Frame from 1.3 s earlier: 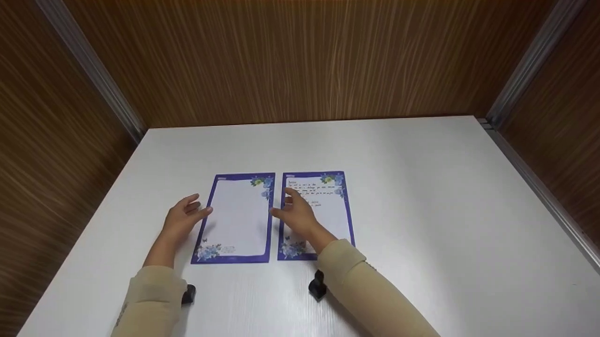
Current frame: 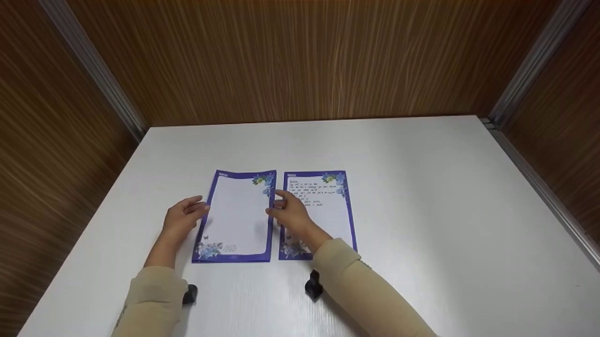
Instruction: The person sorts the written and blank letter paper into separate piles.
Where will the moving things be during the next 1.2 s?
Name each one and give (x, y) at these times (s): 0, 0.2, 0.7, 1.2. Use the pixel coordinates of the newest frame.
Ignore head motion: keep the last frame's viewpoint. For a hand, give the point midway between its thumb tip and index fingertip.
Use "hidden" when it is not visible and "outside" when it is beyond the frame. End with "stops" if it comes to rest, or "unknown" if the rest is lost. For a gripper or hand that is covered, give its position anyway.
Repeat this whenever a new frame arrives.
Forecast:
blank letter paper with purple floral border: (239, 215) (240, 215) (242, 215) (250, 209)
right hand: (276, 197) (277, 196) (282, 196) (290, 194)

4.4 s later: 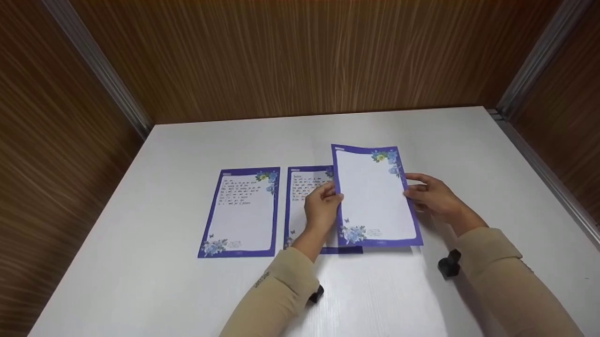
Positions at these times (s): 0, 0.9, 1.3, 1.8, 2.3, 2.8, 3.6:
blank letter paper with purple floral border: (373, 195) (394, 201) (399, 204) (402, 207) stops
left hand: (343, 187) (363, 193) (366, 199) (368, 202) (369, 201) (367, 190) (325, 180)
right hand: (408, 181) (428, 186) (433, 188) (436, 192) (439, 190) (440, 175) (413, 167)

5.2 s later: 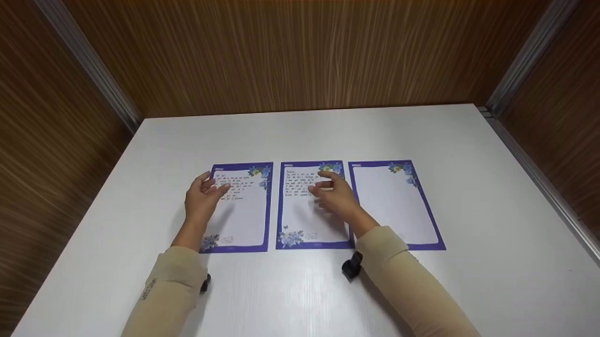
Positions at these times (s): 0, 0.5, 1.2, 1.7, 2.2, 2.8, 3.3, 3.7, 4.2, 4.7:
written letter paper with purple floral border: (235, 205) (235, 205) (235, 205) (235, 205) (235, 206) (237, 207) (250, 205) (263, 199) (280, 198) (294, 197)
left hand: (224, 176) (205, 181) (202, 186) (206, 192) (205, 191) (208, 192) (222, 192) (232, 191) (251, 189) (265, 186)
right hand: (319, 178) (294, 187) (276, 192) (275, 195) (274, 193) (277, 190) (288, 188) (301, 186) (318, 185) (331, 182)

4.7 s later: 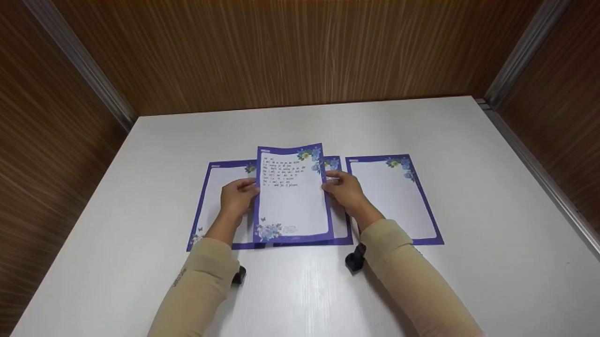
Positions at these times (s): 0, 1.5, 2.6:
written letter paper with purple floral border: (292, 194) (311, 199) (311, 199)
left hand: (262, 183) (280, 186) (270, 173)
right hand: (329, 178) (349, 181) (345, 169)

